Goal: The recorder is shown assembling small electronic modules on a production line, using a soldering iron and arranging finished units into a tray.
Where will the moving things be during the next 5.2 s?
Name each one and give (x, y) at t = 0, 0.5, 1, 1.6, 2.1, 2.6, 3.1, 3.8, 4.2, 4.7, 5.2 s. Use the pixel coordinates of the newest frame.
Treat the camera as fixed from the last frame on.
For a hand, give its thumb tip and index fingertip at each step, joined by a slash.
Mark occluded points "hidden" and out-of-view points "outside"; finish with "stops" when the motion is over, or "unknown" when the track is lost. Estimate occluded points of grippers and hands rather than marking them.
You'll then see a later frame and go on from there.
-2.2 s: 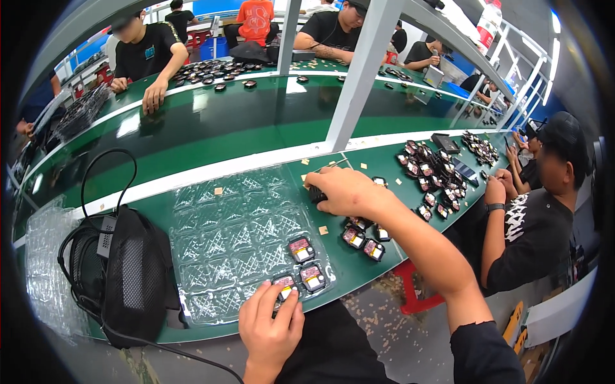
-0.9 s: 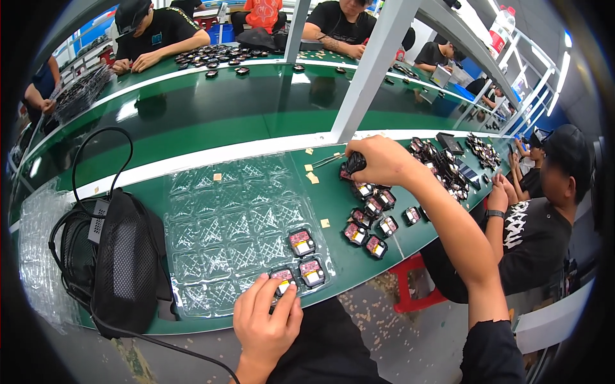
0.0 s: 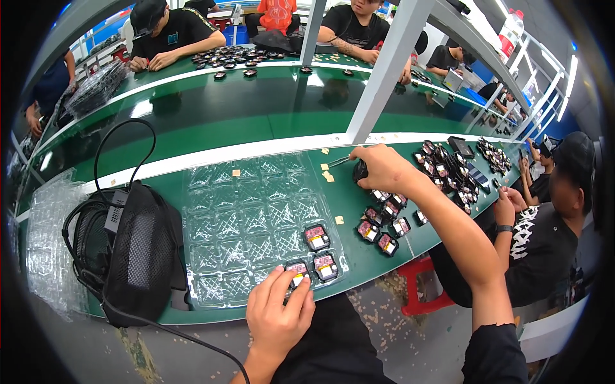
stack of small black electronic modules: (360, 172) (316, 199) (310, 207) (309, 203) (300, 178) (295, 155) (274, 165) (282, 198) (288, 212) (299, 236) hidden
right hand: (363, 183)/(356, 158) (322, 211)/(311, 189) (318, 218)/(306, 196) (316, 216)/(306, 192) (305, 195)/(296, 170) (294, 173)/(290, 149) (272, 184)/(266, 157) (280, 224)/(273, 187) (286, 239)/(278, 204) (291, 262)/(284, 225) (268, 281)/(248, 253)

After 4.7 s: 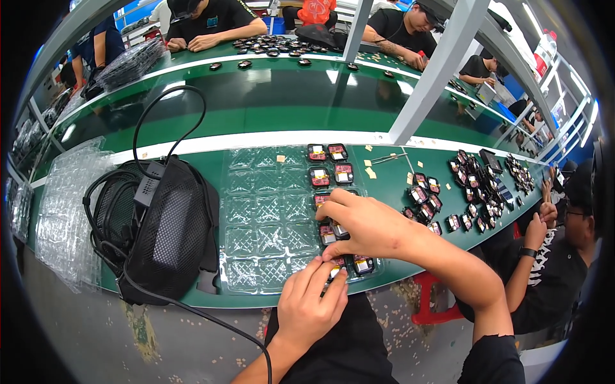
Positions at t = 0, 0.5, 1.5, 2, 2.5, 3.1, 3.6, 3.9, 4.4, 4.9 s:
stack of small black electronic modules: hidden hidden (411, 255) (399, 232) (399, 236) (411, 220) (401, 253) (421, 263) (435, 237) (435, 210)
left hand: (342, 285)/(342, 272) (318, 304)/(321, 300) (341, 340)/(347, 336) (337, 338)/(345, 331) (332, 338)/(340, 335) stops
right hand: (327, 253)/(325, 216) (303, 271)/(286, 240) (408, 274)/(407, 247) (397, 251)/(399, 222) (401, 251)/(389, 223) (416, 232)/(403, 209) (397, 261)/(384, 241) (413, 270)/(415, 247) (427, 246)/(436, 224) (428, 218)/(440, 197)

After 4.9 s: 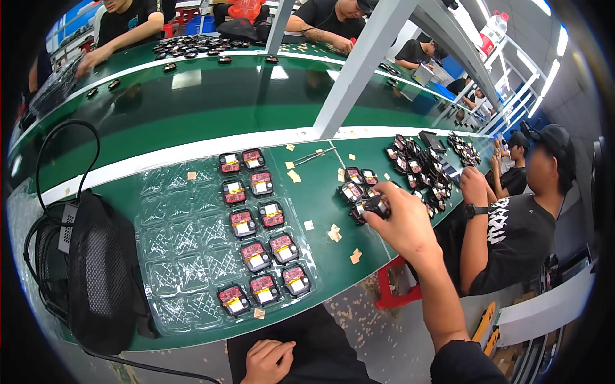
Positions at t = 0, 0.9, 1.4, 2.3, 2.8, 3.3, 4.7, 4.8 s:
stack of small black electronic modules: (377, 206) (372, 230) (381, 188) (380, 199) (381, 205) (301, 279) (215, 163) (214, 160)
left hand: (289, 348)/(292, 344) (284, 346)/(286, 341) (281, 344)/(283, 340) (278, 342)/(280, 337) (279, 342)/(280, 338) (271, 349)/(274, 343) (252, 315)/(245, 302) (252, 315)/(245, 302)
right hand: (370, 216)/(380, 191) (371, 246)/(367, 219) (379, 199)/(382, 179) (384, 210)/(371, 191) (383, 220)/(376, 194) (301, 292)/(288, 260) (210, 195)/(205, 163) (209, 191)/(205, 159)

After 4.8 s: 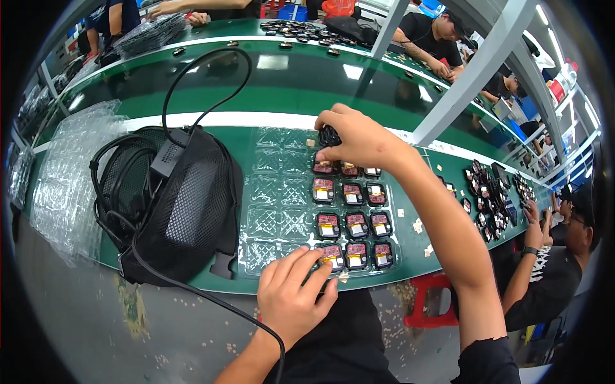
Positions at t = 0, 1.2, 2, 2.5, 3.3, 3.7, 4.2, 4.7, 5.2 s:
stack of small black electronic modules: (330, 136) (279, 126) (301, 145) (256, 159) hidden hidden hidden hidden hidden
stack of small black electronic modules: hidden hidden hidden hidden hidden (432, 203) (431, 207) (430, 208) (440, 182)
right hand: (318, 162)/(319, 133) (271, 152)/(275, 121) (283, 171)/(292, 137) (265, 165)/(252, 144) (426, 188)/(408, 165) (434, 216)/(424, 192) (427, 204)/(437, 193) (421, 216)/(433, 196) (443, 191)/(436, 172)

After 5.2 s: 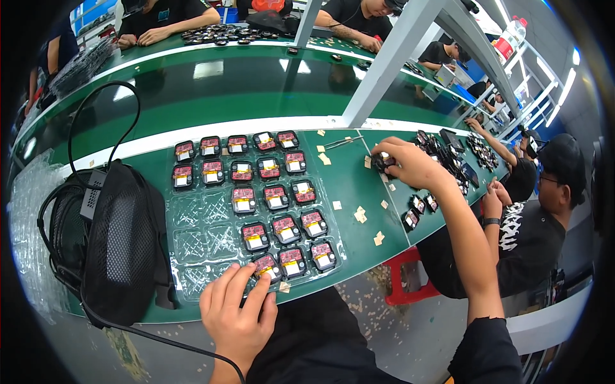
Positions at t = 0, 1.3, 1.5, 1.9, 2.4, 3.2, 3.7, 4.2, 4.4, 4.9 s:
stack of small black electronic modules: (382, 162) (420, 179) (417, 178) (429, 193) (420, 204) (415, 215) (451, 191) (430, 189) (425, 189) (342, 200)
right hand: (387, 171)/(375, 152) (422, 188)/(411, 171) (417, 189)/(408, 172) (431, 204)/(418, 186) (424, 212)/(409, 195) (413, 223)/(413, 199) (442, 202)/(447, 185) (431, 199)/(424, 176) (427, 200)/(420, 177) (338, 219)/(330, 186)

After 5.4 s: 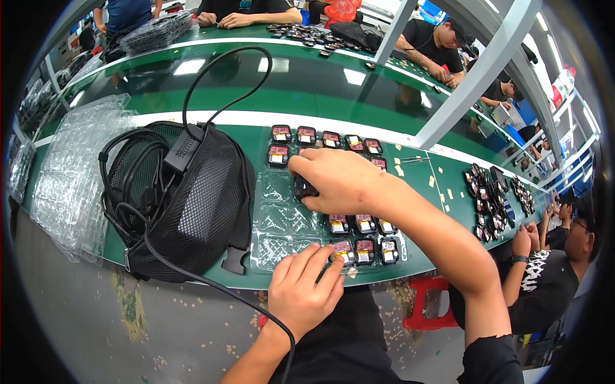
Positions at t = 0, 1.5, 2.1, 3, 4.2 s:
stack of small black electronic modules: (306, 186) (306, 207) (317, 218) (278, 238) (405, 252)
left hand: (336, 276)/(339, 260) (337, 276)/(340, 259) (334, 283)/(340, 280) (328, 289)/(332, 275) (303, 291)/(309, 282)
right hand: (312, 196)/(305, 169) (302, 232)/(298, 189) (316, 231)/(307, 203) (274, 259)/(275, 221) (373, 266)/(388, 233)

